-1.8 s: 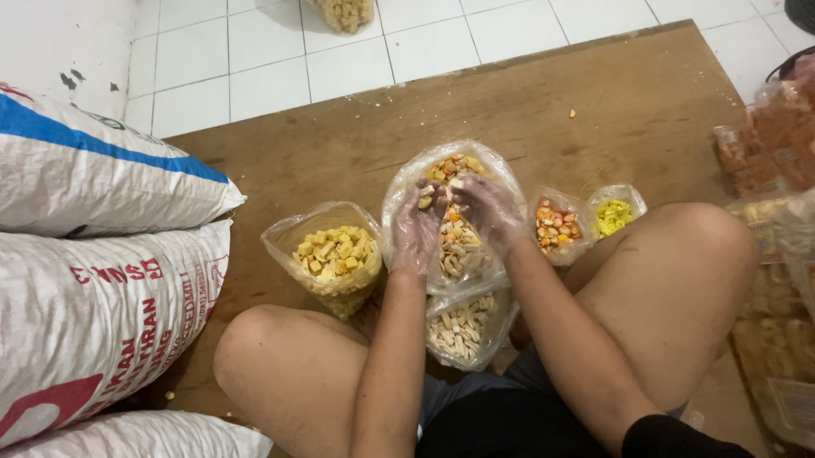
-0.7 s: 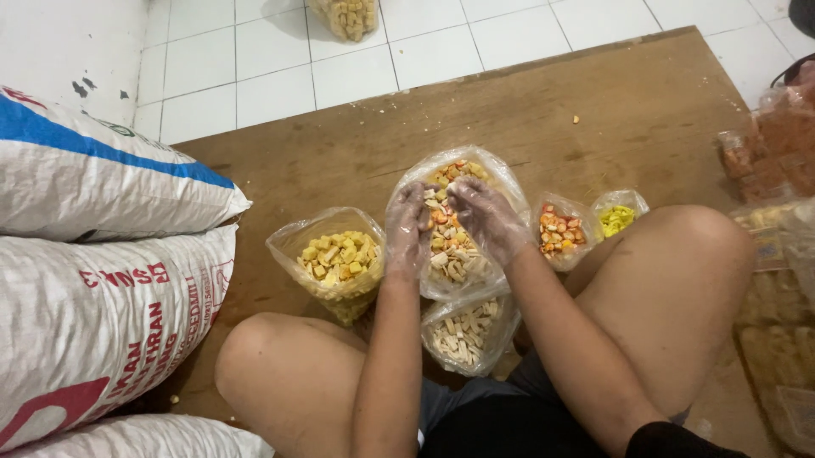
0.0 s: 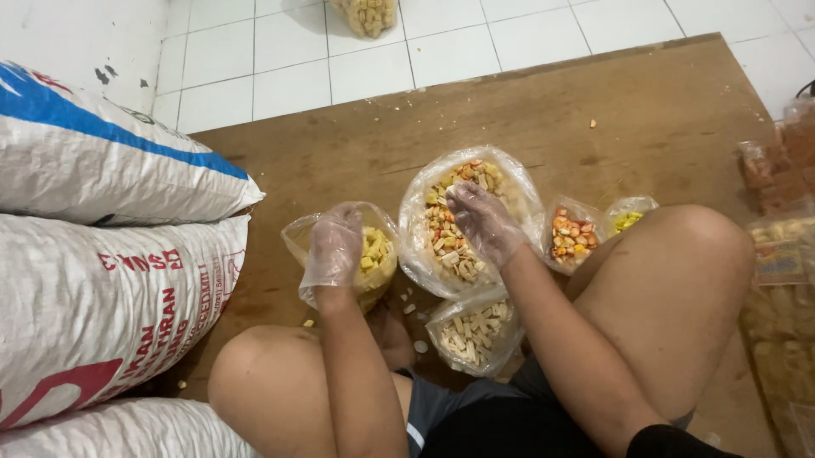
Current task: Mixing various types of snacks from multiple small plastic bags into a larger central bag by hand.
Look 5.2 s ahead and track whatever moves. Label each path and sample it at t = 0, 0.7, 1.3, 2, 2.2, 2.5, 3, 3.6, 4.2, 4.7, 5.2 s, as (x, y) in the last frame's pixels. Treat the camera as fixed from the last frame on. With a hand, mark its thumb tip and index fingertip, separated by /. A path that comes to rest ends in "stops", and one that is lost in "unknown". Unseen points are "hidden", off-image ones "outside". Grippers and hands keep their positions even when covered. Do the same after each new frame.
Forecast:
handful of pale snack pieces: (427, 197) (400, 200) hidden hidden hidden hidden hidden hidden hidden hidden hidden
handful of mixed snack pieces: (451, 192) (450, 193) (475, 221) (486, 196) (484, 196) (485, 198) (499, 206) (494, 196) (488, 183) (484, 183) hidden
left hand: (361, 211)/(362, 206) (391, 171)/(400, 152) (457, 184)/(465, 170) (501, 219)/(480, 219) (499, 220)/(482, 215) (485, 216)/(479, 214) (431, 195)/(431, 199) (458, 195)/(461, 204) (442, 192)/(442, 174) (431, 190)/(436, 176) (427, 190)/(430, 176)
right hand: (460, 190)/(464, 189) (459, 194)/(458, 184) (470, 189)/(458, 193) (489, 186)/(481, 173) (494, 180)/(487, 167) (501, 173)/(492, 163) (509, 197)/(510, 179) (461, 195)/(460, 192) (495, 182)/(494, 186) (492, 180)/(494, 185) (564, 202)/(571, 201)

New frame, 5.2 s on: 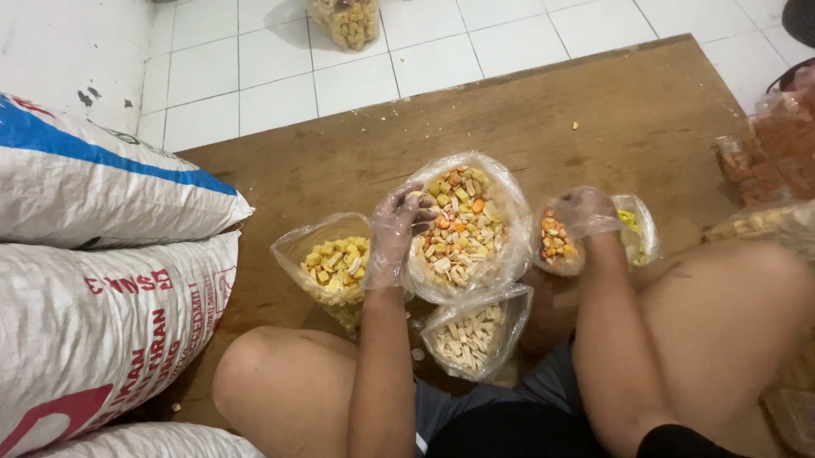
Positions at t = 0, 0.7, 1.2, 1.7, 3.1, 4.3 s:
handful of yellow and white snacks: hidden hidden hidden hidden (465, 213) (459, 194)
left hand: (413, 198)/(416, 184) (407, 196)/(412, 183) (410, 198)/(416, 182) (378, 212)/(382, 200) (447, 266)/(444, 253) (424, 199)/(428, 198)
right hand: (550, 203)/(556, 201) (484, 220)/(477, 186) (450, 289)/(445, 287) (476, 235)/(476, 227) (472, 211)/(466, 202) (475, 198)/(468, 179)

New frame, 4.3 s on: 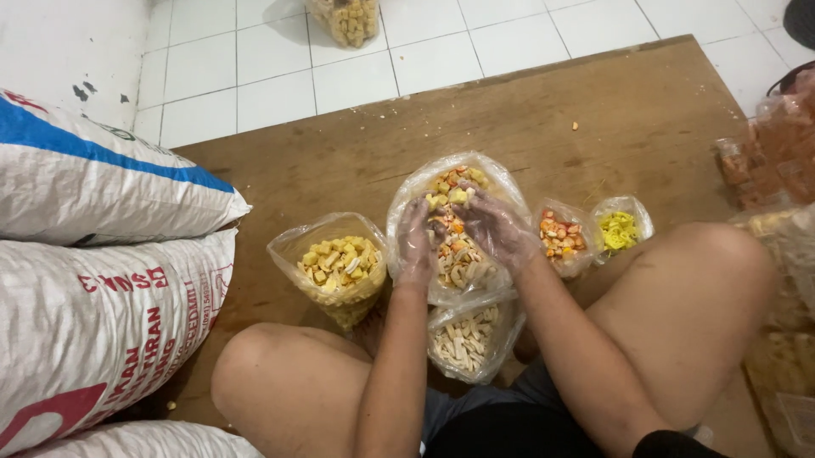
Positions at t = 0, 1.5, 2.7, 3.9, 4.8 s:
handful of yellow and white snacks: (457, 196) (478, 195) hidden hidden hidden
left hand: (422, 200)/(426, 199) (466, 232)/(479, 247) (461, 265)/(461, 245) (448, 216)/(438, 213) (453, 207)/(444, 201)
right hand: (473, 200)/(466, 180) (483, 197)/(489, 178) (465, 253)/(455, 243) (472, 204)/(477, 197) (470, 195)/(468, 185)

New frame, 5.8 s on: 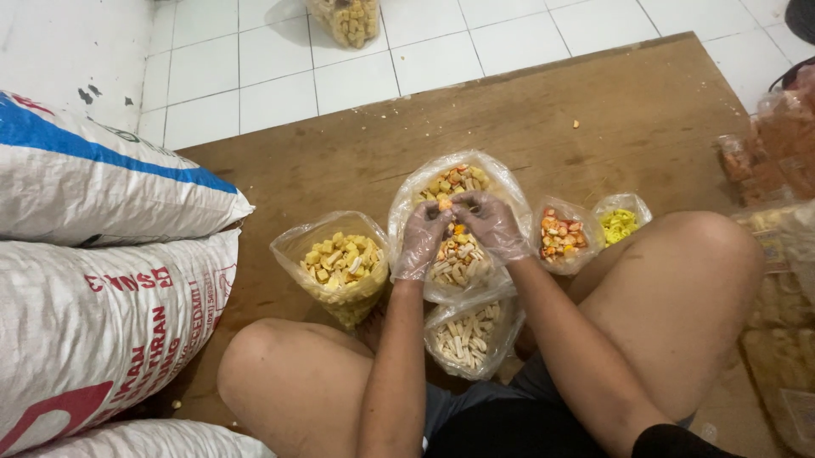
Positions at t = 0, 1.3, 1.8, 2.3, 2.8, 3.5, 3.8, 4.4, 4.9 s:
orange snack piece: (444, 204) (473, 189) hidden hidden hidden hidden hidden hidden hidden
yellow snack puff: hidden hidden hidden (497, 184) (416, 208) hidden hidden hidden hidden
left hand: (452, 210)/(443, 203) (454, 225)/(447, 218) (452, 216)/(445, 208) (446, 213)/(442, 206) (446, 217)/(443, 220) (451, 195)/(448, 194) (463, 203)/(462, 201) (481, 282)/(473, 279) (451, 266)/(449, 269)
right hand: (455, 207)/(454, 199) (480, 190)/(476, 189) (582, 196)/(587, 192) (502, 190)/(492, 168) (415, 212)/(408, 186) (448, 193)/(449, 180) (461, 204)/(463, 191) (481, 206)/(483, 198) (480, 261)/(478, 253)

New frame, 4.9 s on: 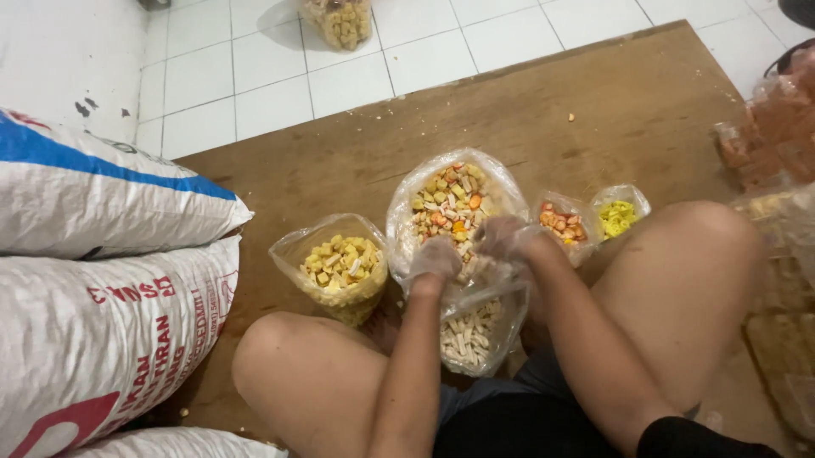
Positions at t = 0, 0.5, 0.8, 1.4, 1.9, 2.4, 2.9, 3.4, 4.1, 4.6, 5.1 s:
handful of mixed snack pieces: hidden hidden hidden hidden (453, 186) (446, 188) (458, 191) (462, 183) (461, 198) (467, 205) (473, 211)
left hand: (447, 266)/(445, 269) (453, 263)/(450, 265) (452, 268)/(446, 267) (445, 251)/(449, 256) (433, 198)/(433, 201) (416, 190)/(418, 195) (413, 191)/(411, 193) (429, 196)/(426, 197) (467, 270)/(460, 265) (440, 257)/(433, 258) (446, 263)/(437, 258)
right hand: (475, 261)/(473, 253) (463, 228)/(452, 199) (448, 230)/(450, 230) (454, 223)/(454, 224) (460, 190)/(451, 182) (454, 186)/(447, 175) (461, 195)/(461, 182) (467, 175)/(466, 178) (460, 186)/(459, 193) (459, 298)/(467, 301) (482, 214)/(467, 178)

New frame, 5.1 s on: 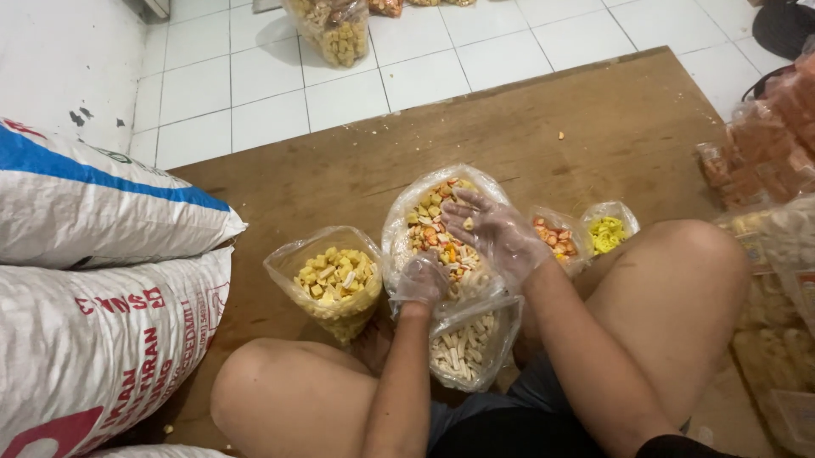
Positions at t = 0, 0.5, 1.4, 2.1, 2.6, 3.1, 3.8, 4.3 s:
left hand: (441, 274)/(432, 269) (441, 274)/(434, 271) (456, 277)/(443, 273) (428, 267)/(421, 270) (440, 245)/(440, 247) (446, 223)/(438, 216) (435, 226)/(441, 210) (440, 235)/(441, 219)
right hand: (477, 226)/(462, 191) (438, 223)/(434, 204) (463, 274)/(468, 271) (499, 230)/(468, 227) (463, 218)/(450, 201) (447, 218)/(435, 214) (437, 222)/(432, 209) (431, 230)/(429, 213)

